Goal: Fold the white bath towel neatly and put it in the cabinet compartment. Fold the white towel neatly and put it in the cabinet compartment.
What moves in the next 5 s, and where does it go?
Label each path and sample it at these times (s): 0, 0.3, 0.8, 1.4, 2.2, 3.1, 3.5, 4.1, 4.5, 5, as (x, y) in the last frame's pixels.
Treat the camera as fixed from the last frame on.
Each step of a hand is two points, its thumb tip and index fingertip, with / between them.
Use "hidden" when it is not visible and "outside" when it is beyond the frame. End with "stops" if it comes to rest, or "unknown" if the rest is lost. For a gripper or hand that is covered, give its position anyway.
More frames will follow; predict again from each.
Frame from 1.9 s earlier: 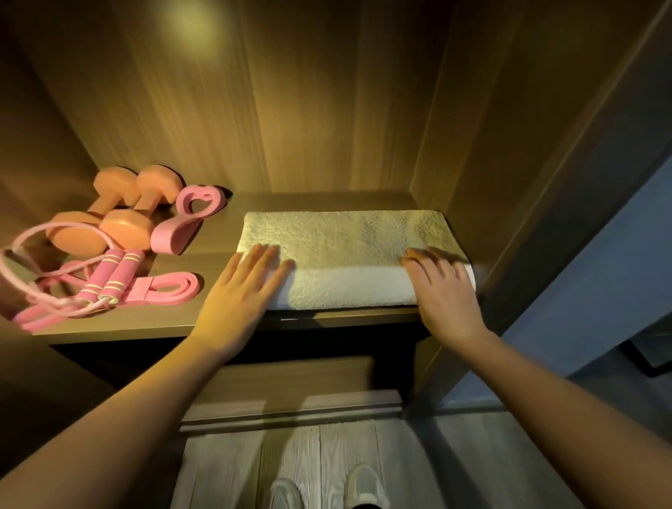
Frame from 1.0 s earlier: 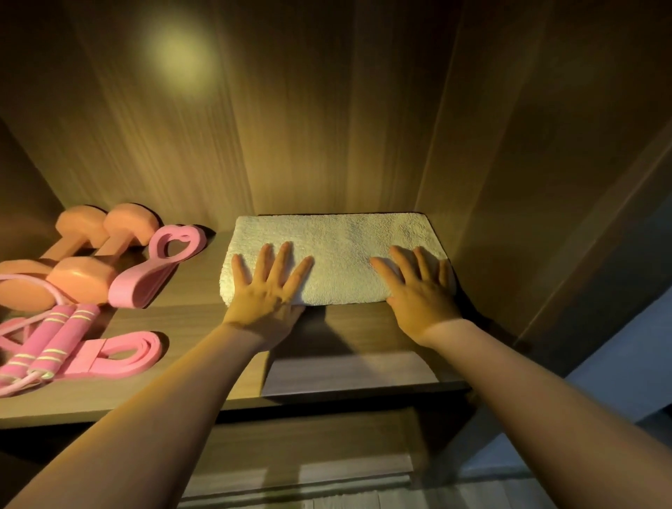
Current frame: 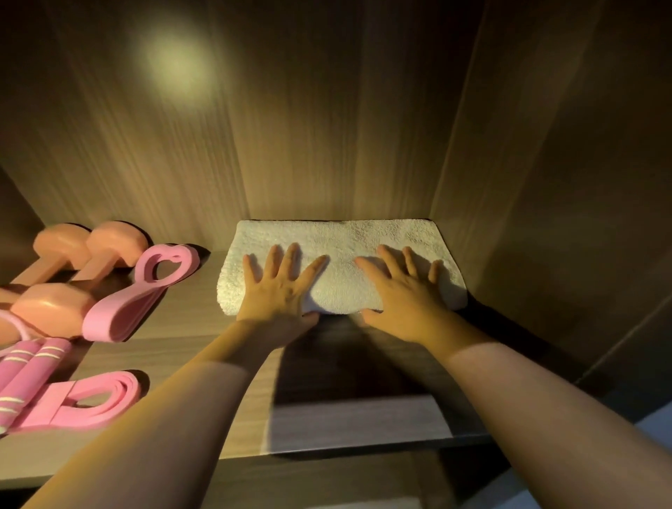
left hand: (323, 308)/(325, 249) (320, 270)/(308, 232) (296, 251)/(277, 243) (316, 280)/(305, 259) (355, 444)/(318, 363) unknown
right hand: (360, 305)/(357, 250) (350, 259)/(357, 231) (384, 252)/(391, 252) (369, 275)/(367, 253) (419, 450)/(408, 370) unknown

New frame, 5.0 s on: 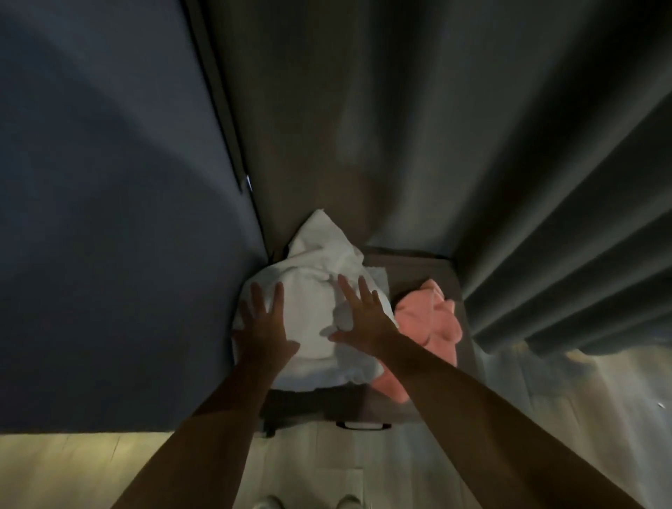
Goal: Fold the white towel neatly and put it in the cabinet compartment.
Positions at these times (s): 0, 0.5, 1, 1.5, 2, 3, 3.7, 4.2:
loose white towel with small label: (315, 310) (316, 304) (333, 264) (360, 193) hidden hidden hidden hidden
left hand: (306, 337)/(277, 280) (295, 314)/(292, 289) (281, 203)/(284, 188) unknown
right hand: (326, 335)/(341, 274) (328, 297)/(327, 282) (366, 215)/(363, 196) outside unknown

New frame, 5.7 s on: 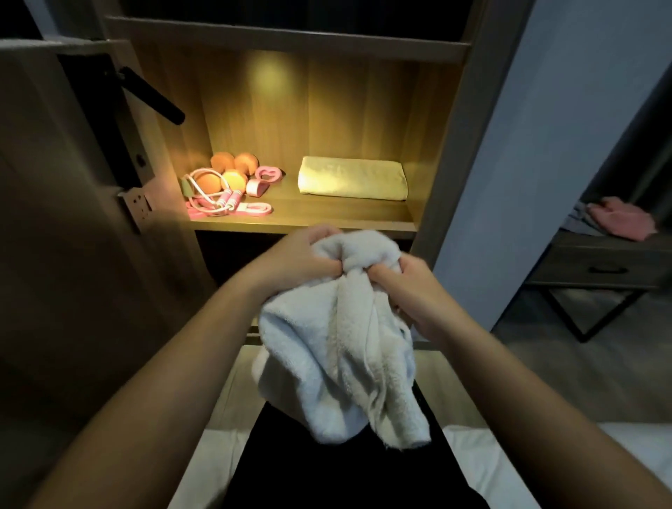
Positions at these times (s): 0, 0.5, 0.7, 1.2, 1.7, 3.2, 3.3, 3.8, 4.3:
loose white towel with small label: (343, 341) (341, 349) (353, 350) (341, 346) (344, 321) (361, 188) (359, 182) (351, 194) (362, 181)
left hand: (345, 271)/(353, 248) (332, 280)/(334, 259) (366, 287)/(350, 266) (307, 268)/(321, 270) (302, 239)/(326, 241) (399, 25)/(392, 53) (397, 22)/(391, 51) (280, 104)/(284, 113) (378, 41)/(376, 52)
right hand: (366, 270)/(359, 269) (368, 288)/(364, 295) (364, 279)/(364, 289) (360, 314)/(368, 286) (393, 257)/(383, 262) (390, 53)/outside (389, 50)/(381, 34) (450, 29)/(443, 47) (385, 67)/(374, 47)

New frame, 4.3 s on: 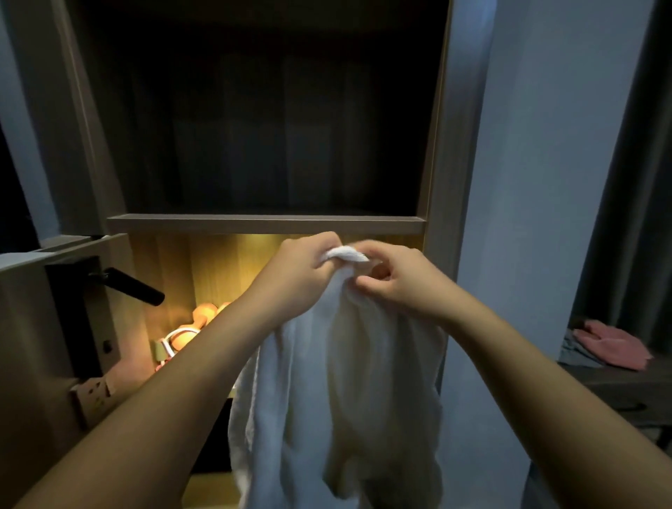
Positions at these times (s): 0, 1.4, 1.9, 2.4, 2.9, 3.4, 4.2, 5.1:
loose white towel with small label: (338, 386) (330, 382) (355, 366) (343, 363) (337, 371) (346, 365) (311, 401) (321, 391)
left hand: (343, 254)/(342, 262) (319, 260)/(317, 259) (273, 242)/(273, 249) (352, 209)/(344, 236) (308, 275)/(299, 270) (299, 254)/(281, 251) (292, 258)/(293, 265) (308, 279)/(305, 273)
right hand: (350, 277)/(339, 259) (357, 243)/(361, 266) (407, 229)/(410, 248) (351, 247)/(357, 224) (385, 219)/(389, 234) (403, 217)/(421, 231) (408, 292)/(396, 300) (351, 291)/(346, 291)

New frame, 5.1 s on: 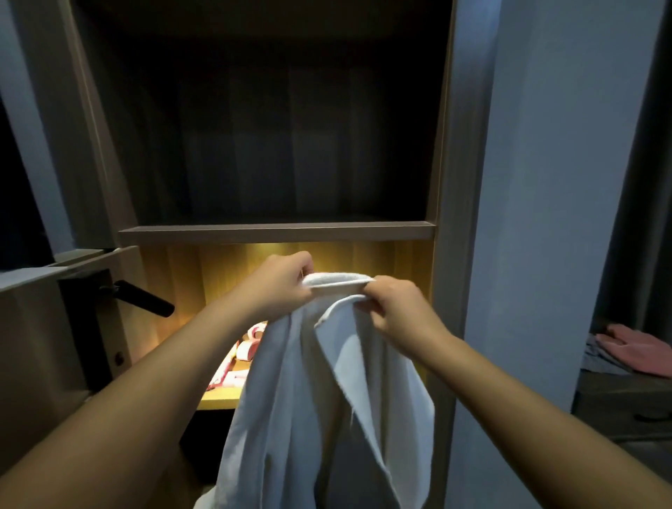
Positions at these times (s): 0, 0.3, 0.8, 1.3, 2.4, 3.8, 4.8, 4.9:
loose white towel with small label: (331, 404) (350, 400) (350, 402) (335, 405) (351, 404) (352, 438) (362, 488) (364, 497)
left hand: (316, 288)/(313, 282) (286, 310)/(286, 303) (358, 264)/(354, 283) (272, 314)/(278, 306) (315, 280)/(302, 282) (327, 315)/(337, 313) (351, 423)/(352, 402) (353, 429)/(358, 412)
right hand: (360, 300)/(355, 299) (396, 277)/(390, 272) (363, 311)/(357, 307) (390, 290)/(386, 288) (386, 292)/(381, 300) (352, 329)/(359, 347) (364, 425)/(357, 441) (364, 433)/(361, 443)

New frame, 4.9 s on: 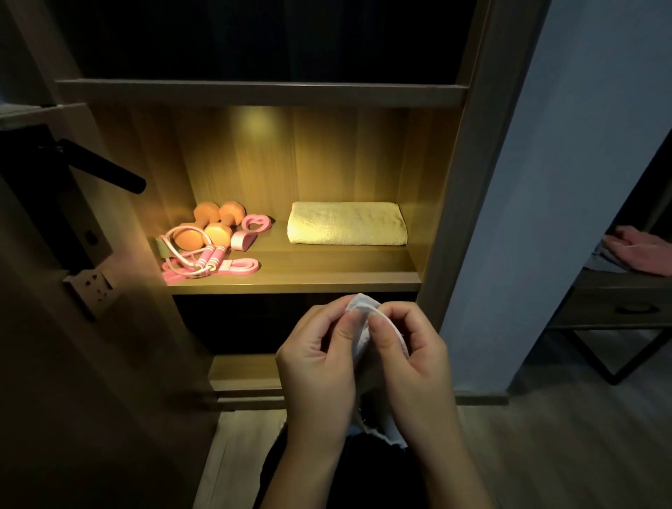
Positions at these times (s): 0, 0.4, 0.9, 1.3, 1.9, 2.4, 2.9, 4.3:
loose white towel with small label: (368, 373) (369, 374) (372, 378) (374, 324) (409, 226) (425, 217) (407, 218) (341, 484)
left hand: (358, 308)/(364, 291) (356, 327)/(366, 307) (353, 301)/(360, 290) (356, 228)/(355, 218) (377, 116)/(367, 124) (387, 168)/(376, 178) (338, 62)/(335, 100) (330, 387)/(343, 368)
right hand: (370, 313)/(366, 323) (380, 325)/(374, 333) (360, 306)/(358, 308) (373, 166)/(373, 173) outside outside outside (344, 381)/(329, 369)

